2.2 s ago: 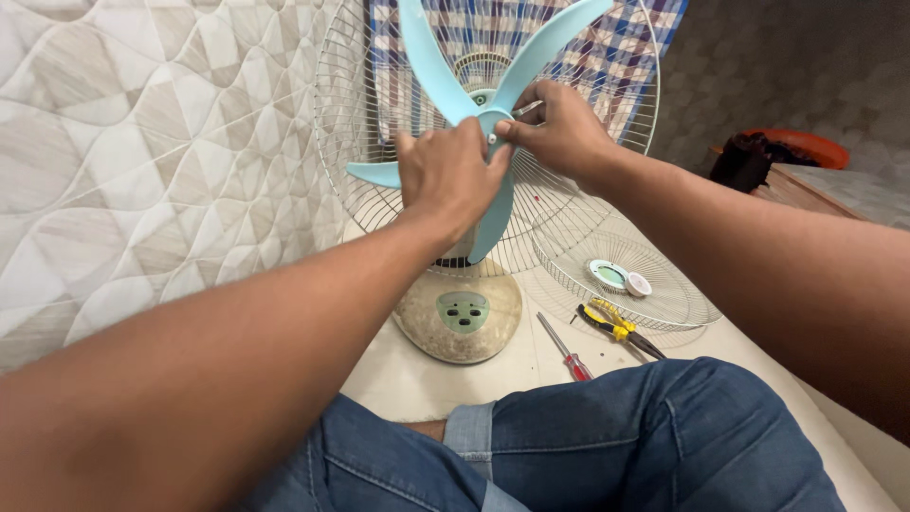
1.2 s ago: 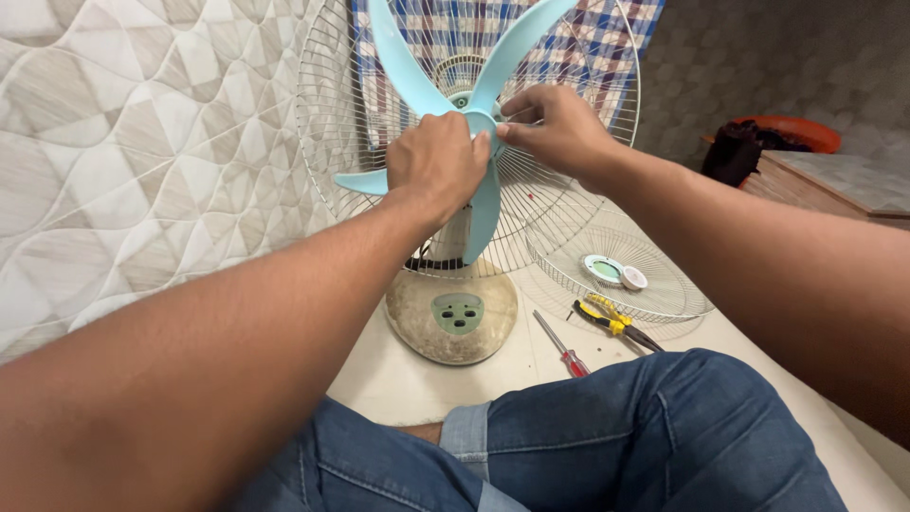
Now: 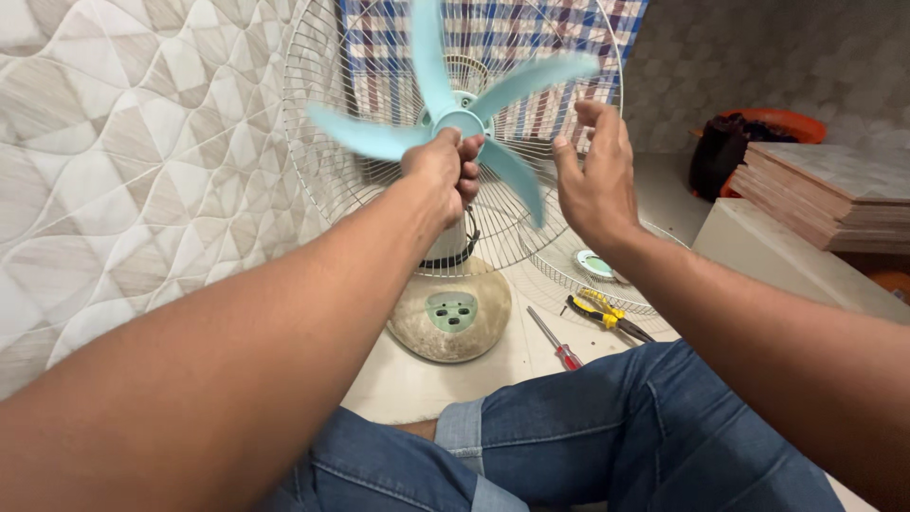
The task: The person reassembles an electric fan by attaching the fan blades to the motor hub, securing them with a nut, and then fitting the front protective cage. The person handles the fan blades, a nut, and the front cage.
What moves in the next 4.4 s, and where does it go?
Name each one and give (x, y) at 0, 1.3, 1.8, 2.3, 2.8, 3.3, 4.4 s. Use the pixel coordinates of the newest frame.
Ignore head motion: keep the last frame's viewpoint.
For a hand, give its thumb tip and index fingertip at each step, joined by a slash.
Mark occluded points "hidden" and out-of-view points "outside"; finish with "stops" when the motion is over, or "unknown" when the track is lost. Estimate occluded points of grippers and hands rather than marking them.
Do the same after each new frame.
white plastic blade nut: hidden hidden hidden hidden hidden (659, 245) (456, 132)
left hand: (456, 129)/(477, 142) (440, 256)/(443, 285) (462, 300)/(463, 318) (437, 302)/(444, 314) (435, 299)/(442, 313) (439, 287)/(446, 304) (456, 143)/(431, 143)
right hand: (561, 138)/(582, 106) (587, 284)/(589, 277) (576, 286)/(583, 289) (612, 295)/(619, 296) (613, 303)/(623, 302) (641, 252)/(667, 237) (460, 147)/(476, 113)

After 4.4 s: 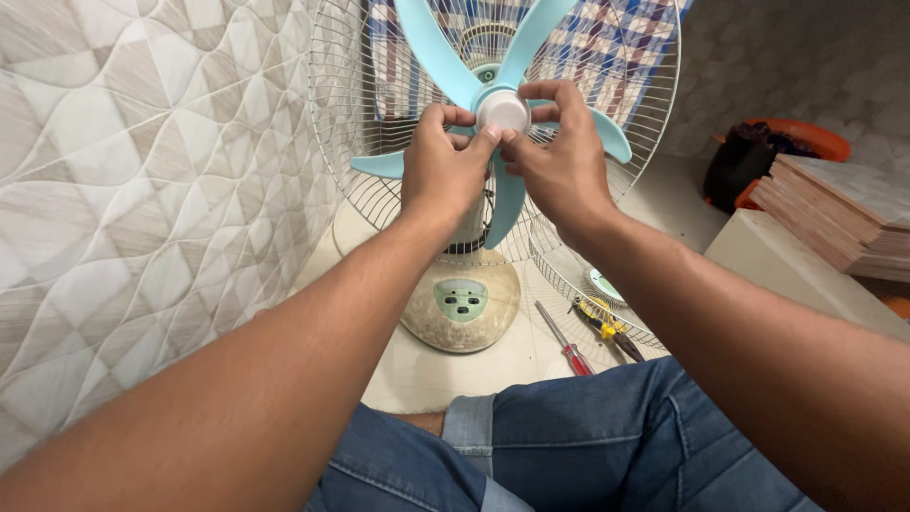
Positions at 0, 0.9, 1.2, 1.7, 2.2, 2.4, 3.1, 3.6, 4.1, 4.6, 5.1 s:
left hand: (498, 128)/(470, 124) (489, 120)/(477, 89) (487, 113)/(480, 92) (484, 118)/(478, 93) (483, 113)/(478, 94) (487, 108)/(479, 95) (484, 115)/(478, 94) (486, 114)/(478, 95) (484, 116)/(476, 94) (481, 123)/(476, 95) (487, 130)/(477, 94)
right hand: (502, 132)/(523, 97) (504, 128)/(534, 109) (506, 130)/(522, 96) (520, 126)/(523, 103) (524, 120)/(522, 92) (520, 125)/(517, 99) (531, 123)/(533, 90) (532, 134)/(534, 91) (533, 134)/(540, 88) (533, 141)/(542, 99) (533, 145)/(543, 105)

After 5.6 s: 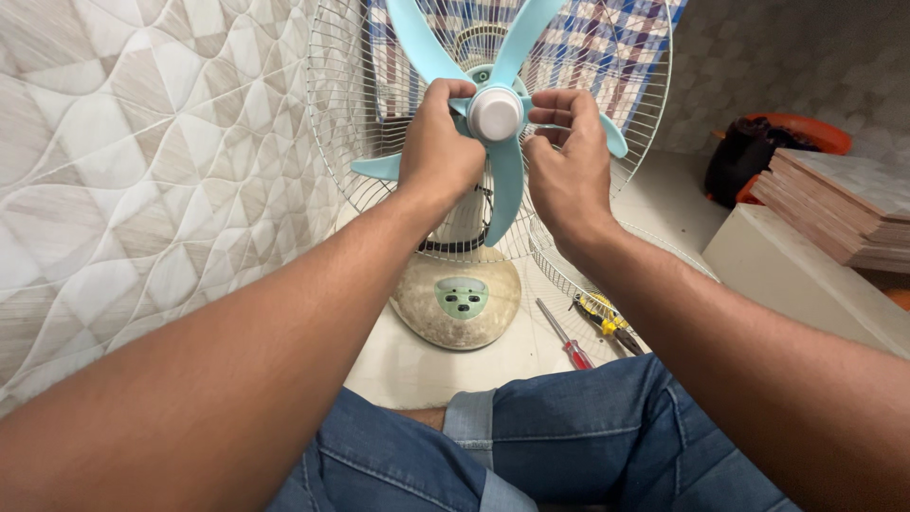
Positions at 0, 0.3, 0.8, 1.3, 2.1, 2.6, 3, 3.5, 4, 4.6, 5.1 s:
left hand: (482, 140)/(470, 94) (493, 102)/(472, 90) (496, 109)/(471, 92) (490, 136)/(475, 86) (474, 100)/(492, 149) (486, 93)/(522, 142) (478, 99)/(512, 144) (479, 98)/(519, 142) (484, 95)/(513, 141) (489, 98)/(503, 150) (446, 97)/(444, 121)
right hand: (530, 142)/(539, 103) (528, 141)/(536, 104) (527, 142)/(534, 110) (552, 128)/(555, 94) (569, 101)/(561, 80) (575, 120)/(566, 114) (560, 149)/(550, 143) (559, 152)/(551, 147) (557, 164)/(558, 149) (550, 162)/(548, 155) (517, 119)/(513, 157)

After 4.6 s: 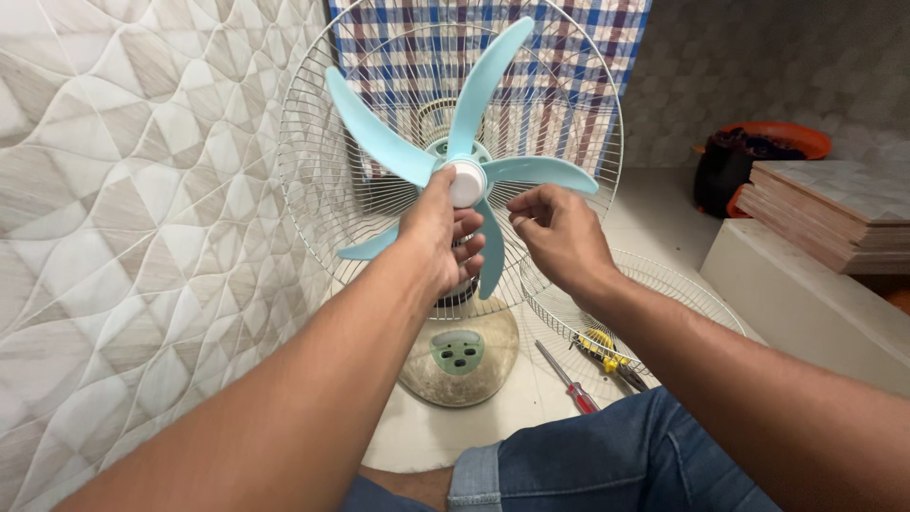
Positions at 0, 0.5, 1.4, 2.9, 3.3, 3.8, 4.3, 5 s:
left hand: (450, 166)/(471, 210) (409, 171)/(411, 192) (410, 184)/(416, 197) (422, 200)/(434, 222) (420, 198)/(430, 214) (452, 208)/(440, 198) (454, 213)/(446, 173) (447, 211)/(444, 176)
right hand: (517, 217)/(515, 209) (477, 185)/(481, 216) (476, 163)/(470, 200) (466, 174)/(500, 183) (478, 161)/(471, 205) (494, 159)/(478, 219) (473, 182)/(487, 161) (477, 189)/(480, 163)

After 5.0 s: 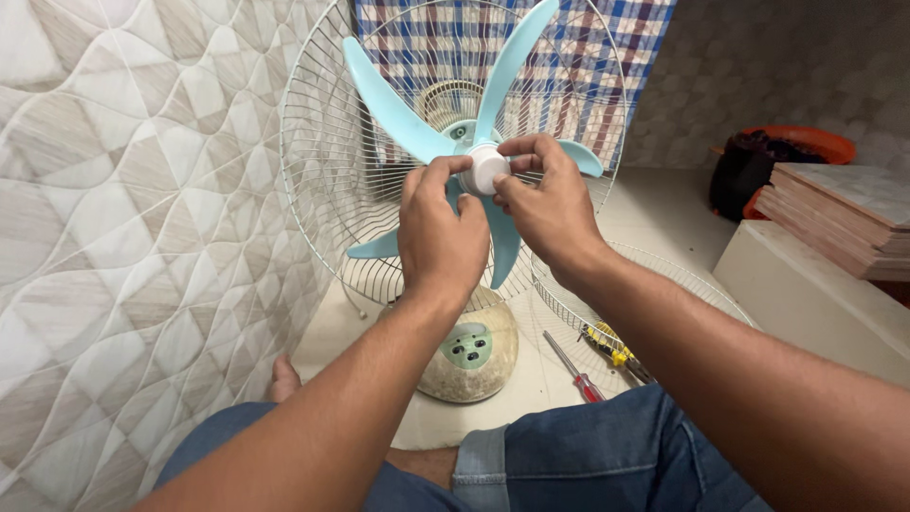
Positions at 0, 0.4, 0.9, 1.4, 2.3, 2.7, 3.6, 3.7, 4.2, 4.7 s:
left hand: (467, 200)/(465, 165) (469, 198)/(469, 163) (473, 202)/(473, 165) (477, 194)/(471, 160) (478, 199)/(468, 165) (475, 200)/(467, 170) (479, 208)/(474, 163) (478, 208)/(473, 165) (485, 215)/(482, 158) (482, 222)/(478, 158)
right hand: (498, 180)/(502, 154) (495, 185)/(490, 152) (493, 189)/(496, 153) (492, 195)/(503, 156) (496, 199)/(523, 144) (499, 198)/(526, 146) (504, 199)/(526, 149) (504, 195)/(522, 149) (522, 168)/(513, 158) (506, 178)/(500, 164)

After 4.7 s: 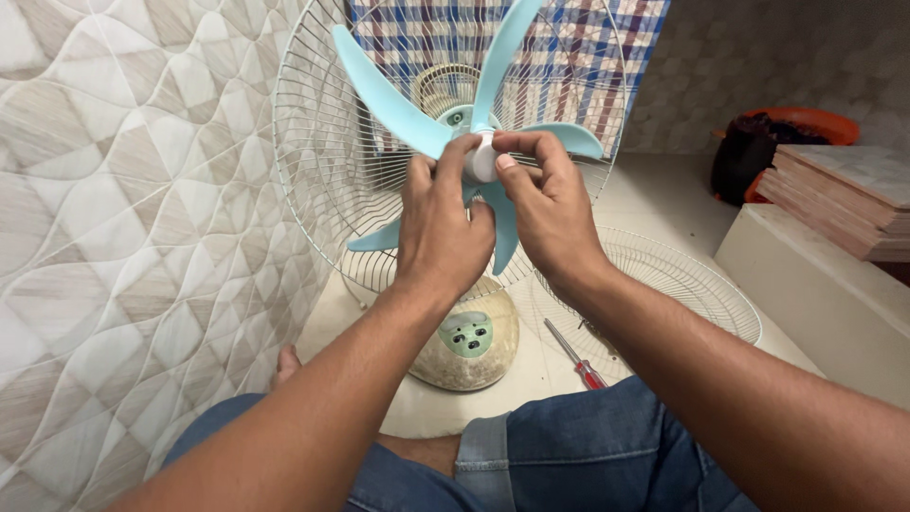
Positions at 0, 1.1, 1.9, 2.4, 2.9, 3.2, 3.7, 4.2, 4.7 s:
left hand: (478, 207)/(472, 141) (475, 194)/(475, 137) (437, 134)/(407, 126) (441, 118)/(420, 98) (436, 125)/(410, 103) (437, 125)/(414, 105) (438, 132)/(408, 105) stops
right hand: (501, 160)/(496, 147) (493, 174)/(509, 140) (456, 160)/(510, 151) (468, 181)/(503, 141) (458, 146)/(507, 147) (467, 187)/(492, 134) (464, 148)/(499, 165) (459, 154)/(508, 159) (468, 186)/(500, 145)

